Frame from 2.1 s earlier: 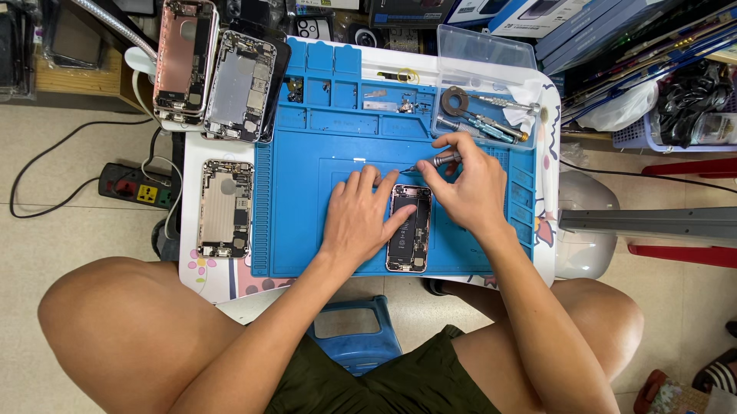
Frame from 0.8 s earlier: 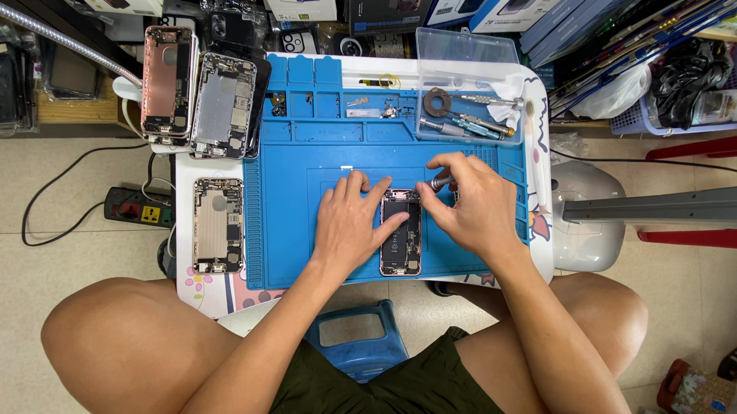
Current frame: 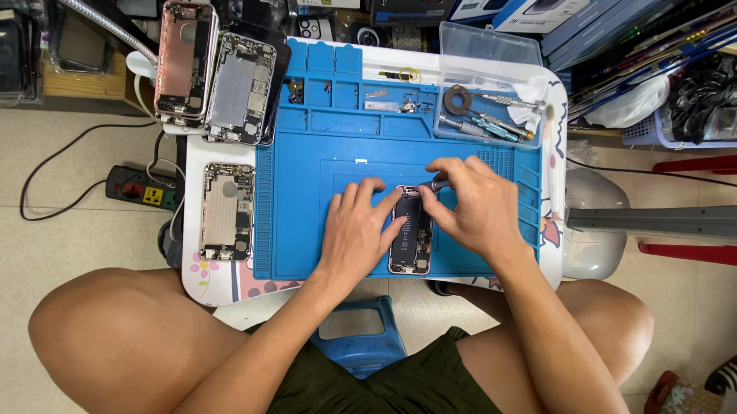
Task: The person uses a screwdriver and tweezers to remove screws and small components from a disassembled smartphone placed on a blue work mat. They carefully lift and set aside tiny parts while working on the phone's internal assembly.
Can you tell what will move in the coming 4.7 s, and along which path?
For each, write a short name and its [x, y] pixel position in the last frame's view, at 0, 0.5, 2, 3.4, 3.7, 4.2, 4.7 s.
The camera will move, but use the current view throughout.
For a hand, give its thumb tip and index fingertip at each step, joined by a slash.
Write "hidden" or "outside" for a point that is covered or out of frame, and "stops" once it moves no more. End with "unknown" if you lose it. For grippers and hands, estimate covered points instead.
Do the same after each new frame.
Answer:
silver precision screwdriver: [435, 184] [432, 186] [415, 190] [424, 187] [428, 187] [451, 176] [457, 169]
left hand: [403, 218]/[397, 195] [402, 220]/[399, 200] [402, 222]/[400, 205] [402, 221]/[400, 205] [402, 222]/[399, 205] [401, 218]/[400, 203] [419, 206]/[403, 180]
right hand: [421, 187]/[430, 169] [418, 188]/[425, 172] [423, 185]/[414, 177] [423, 182]/[421, 167] [420, 191]/[422, 170] [438, 178]/[450, 156] [447, 166]/[460, 154]

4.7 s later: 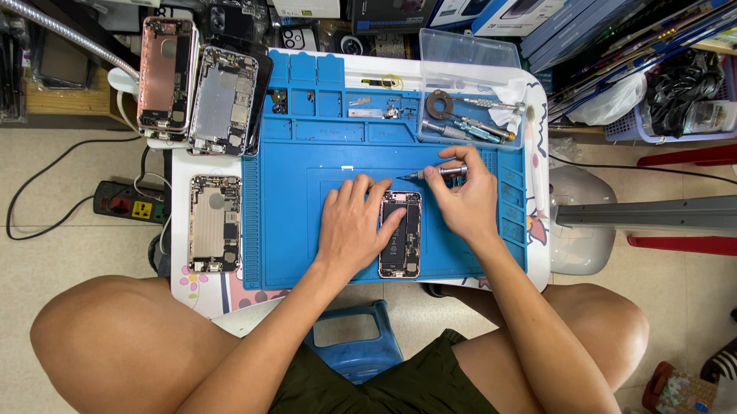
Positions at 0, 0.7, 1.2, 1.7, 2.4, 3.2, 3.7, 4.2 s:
silver precision screwdriver: [440, 173] [439, 176] [462, 168] [459, 166] [451, 165] [454, 164] [455, 164] [427, 179]
left hand: [404, 210]/[388, 185] [412, 218]/[395, 184] [415, 222]/[399, 183] [405, 223]/[392, 191] [417, 222]/[398, 185] [418, 225]/[397, 186] [414, 223]/[398, 190] [399, 243]/[390, 209]
right hand: [430, 169]/[443, 157] [431, 171]/[444, 160] [452, 164]/[464, 153] [451, 160]/[462, 147] [442, 160]/[454, 145] [445, 159]/[458, 144] [446, 159]/[459, 143] [409, 176]/[418, 173]

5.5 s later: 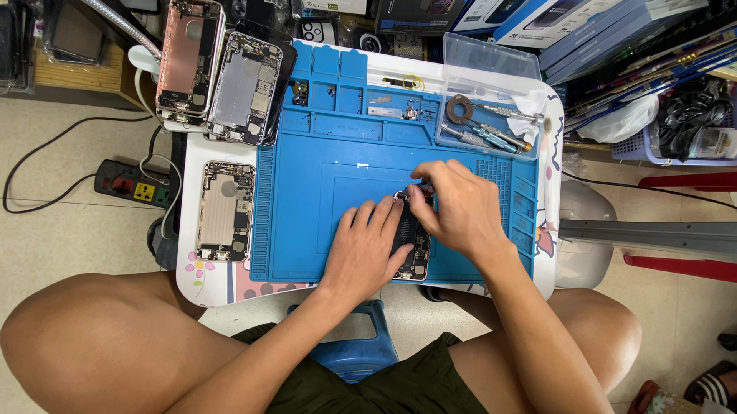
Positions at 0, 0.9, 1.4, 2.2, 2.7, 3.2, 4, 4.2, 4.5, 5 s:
silver precision screwdriver: [423, 189] [406, 192] [404, 193] [407, 192] [409, 192] [412, 191] [425, 186] stops

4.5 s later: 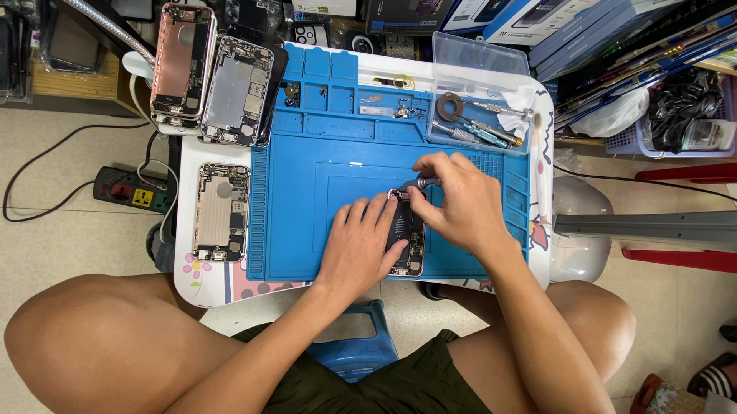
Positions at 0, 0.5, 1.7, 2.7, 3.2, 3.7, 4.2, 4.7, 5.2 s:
silver precision screwdriver: [417, 184] [417, 184] [439, 171] [485, 117] stops
metal tweezers: hidden hidden hidden [461, 198] [461, 198] [462, 189] [475, 198] [440, 196] [429, 195]
right hand: [412, 188]/[417, 171] [411, 187]/[417, 171] [435, 169]/[443, 156] [491, 124]/[489, 113] [498, 132]/[495, 126] [463, 196]/[456, 187] [459, 188]/[460, 180] [419, 191]/[415, 189] [412, 191]/[409, 192]

